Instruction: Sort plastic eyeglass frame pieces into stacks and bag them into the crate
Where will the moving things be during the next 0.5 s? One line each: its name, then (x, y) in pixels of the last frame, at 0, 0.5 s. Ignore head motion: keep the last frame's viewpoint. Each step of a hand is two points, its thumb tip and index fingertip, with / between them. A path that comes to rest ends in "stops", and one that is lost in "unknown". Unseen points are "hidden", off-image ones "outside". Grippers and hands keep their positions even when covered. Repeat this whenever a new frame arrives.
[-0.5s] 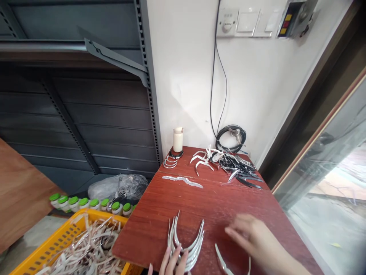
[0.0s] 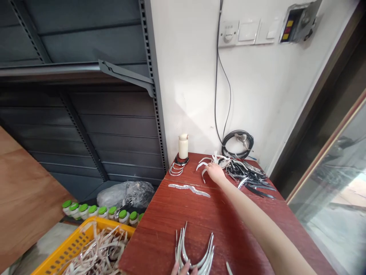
curved silver frame piece: (206, 170) (214, 175)

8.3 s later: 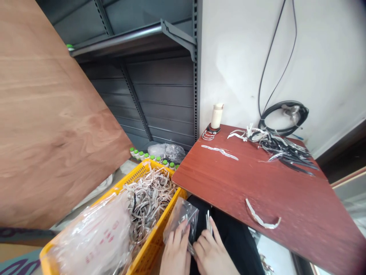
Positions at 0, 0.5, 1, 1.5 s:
left hand: (180, 249)/(191, 226) (181, 243)/(187, 224) (185, 244)/(187, 226) (187, 242)/(188, 225)
right hand: (199, 246)/(196, 251) (197, 247)/(195, 252) (192, 249)/(191, 251) (206, 237)/(206, 245)

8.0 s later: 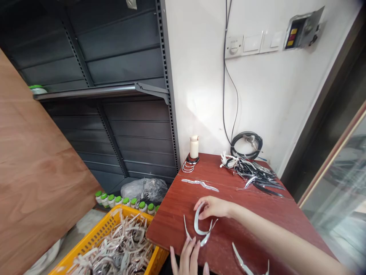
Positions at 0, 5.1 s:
right hand: (198, 220)/(195, 213) (189, 197)/(188, 190)

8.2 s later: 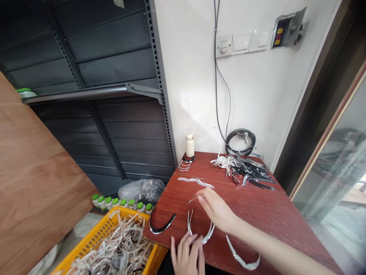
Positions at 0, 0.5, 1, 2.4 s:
curved silver frame piece: (200, 196) (187, 243) (202, 248) (202, 248)
left hand: (197, 245)/(202, 236) (187, 250)/(184, 243) (203, 244)/(200, 229) (165, 241)/(164, 226)
right hand: (200, 199)/(197, 200) (194, 252)/(192, 249) (212, 196)/(211, 196) (161, 210)/(163, 213)

